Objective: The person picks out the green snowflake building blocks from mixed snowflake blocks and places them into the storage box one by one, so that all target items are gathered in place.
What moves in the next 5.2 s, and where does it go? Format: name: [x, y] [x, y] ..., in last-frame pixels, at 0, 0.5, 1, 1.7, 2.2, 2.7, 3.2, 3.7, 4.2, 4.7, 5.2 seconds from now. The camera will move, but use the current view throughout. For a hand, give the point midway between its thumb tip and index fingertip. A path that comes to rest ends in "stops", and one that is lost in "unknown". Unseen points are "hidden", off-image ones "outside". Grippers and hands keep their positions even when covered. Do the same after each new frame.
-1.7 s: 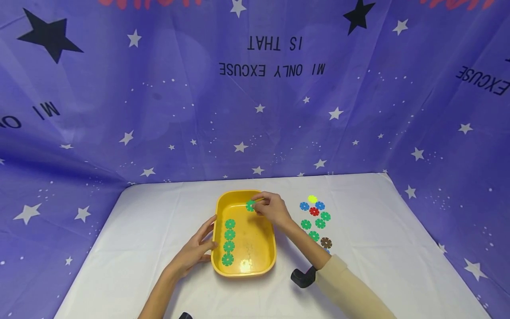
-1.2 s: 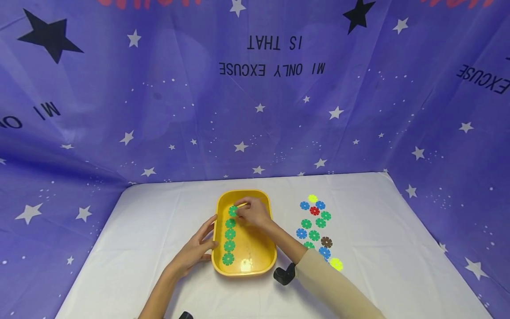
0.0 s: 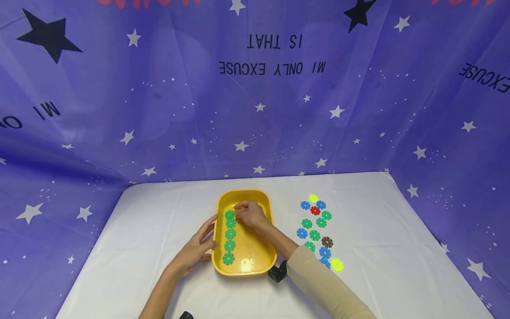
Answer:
green snowflake block: [327, 215] [327, 215] [327, 215] [327, 215] [327, 214] [327, 214] [287, 213] [250, 235] [240, 251] [240, 253] [240, 255]
right hand: [233, 213] [243, 207] [303, 206] [328, 216] [328, 217] [328, 213] [288, 211] [248, 232] [238, 248] [240, 253] [239, 254]

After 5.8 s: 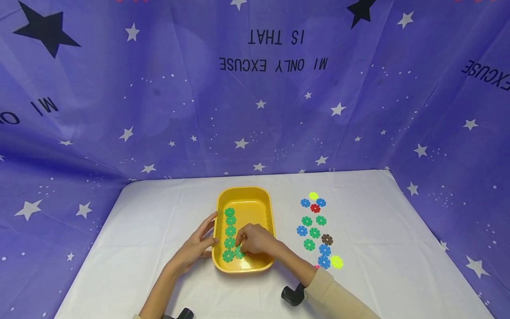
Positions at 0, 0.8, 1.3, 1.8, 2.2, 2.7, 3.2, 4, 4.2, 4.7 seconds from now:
green snowflake block: [321, 221] [321, 221] [321, 221] [321, 220] [321, 220] [322, 220] [295, 217] [251, 227] [249, 228] [244, 230]
right hand: [239, 252] [279, 219] [322, 221] [322, 222] [322, 223] [322, 221] [296, 217] [252, 225] [249, 228] [244, 231]

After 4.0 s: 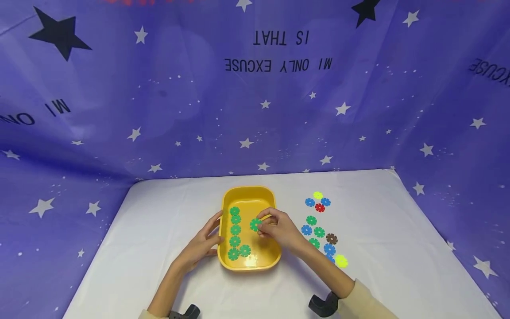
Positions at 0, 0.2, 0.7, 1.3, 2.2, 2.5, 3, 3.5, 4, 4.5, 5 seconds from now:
green snowflake block: [256, 225] [254, 226] [249, 229] [242, 234] [245, 239] stops
right hand: [257, 224] [254, 227] [249, 229] [244, 232] [246, 236] [246, 236] [249, 223] [301, 213] [311, 220] stops

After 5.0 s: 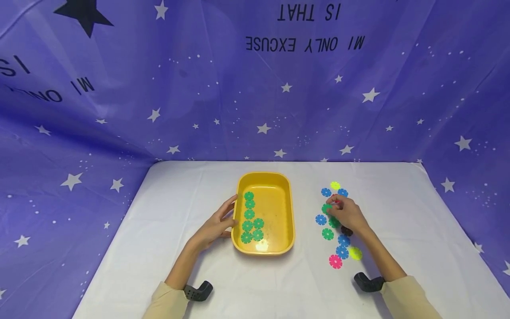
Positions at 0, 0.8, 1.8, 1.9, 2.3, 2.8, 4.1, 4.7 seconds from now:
green snowflake block: [327, 208] [291, 202] [256, 210] [257, 210] [257, 214] stops
right hand: [327, 207] [293, 201] [256, 209] [256, 210] [257, 213] [259, 212] [259, 212] [279, 199]

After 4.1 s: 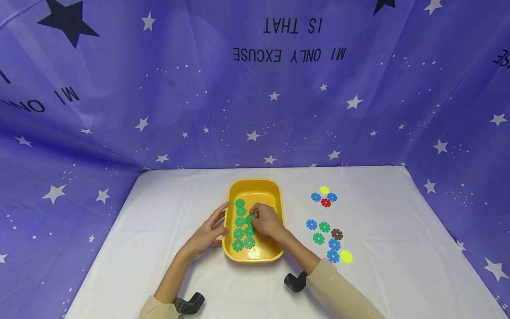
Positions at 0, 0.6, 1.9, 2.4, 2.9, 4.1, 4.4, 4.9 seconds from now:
green snowflake block: [324, 227] [324, 227] [325, 226] [325, 227] [326, 226] [279, 200] [264, 199] [252, 200]
right hand: [251, 219] [270, 205] [325, 229] [324, 229] [325, 229] [279, 199] [264, 198] [251, 199]

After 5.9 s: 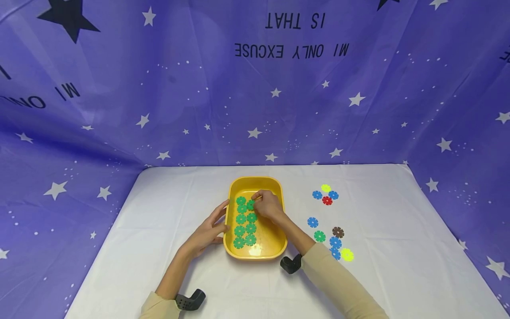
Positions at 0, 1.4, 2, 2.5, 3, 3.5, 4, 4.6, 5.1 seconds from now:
green snowflake block: [320, 236] [320, 236] [320, 236] [320, 236] [320, 236] [320, 235] [319, 235] [320, 235] [314, 225]
right hand: [253, 204] [252, 203] [295, 203] [323, 227] [321, 234] [320, 237] [319, 238] [320, 239] [315, 227]

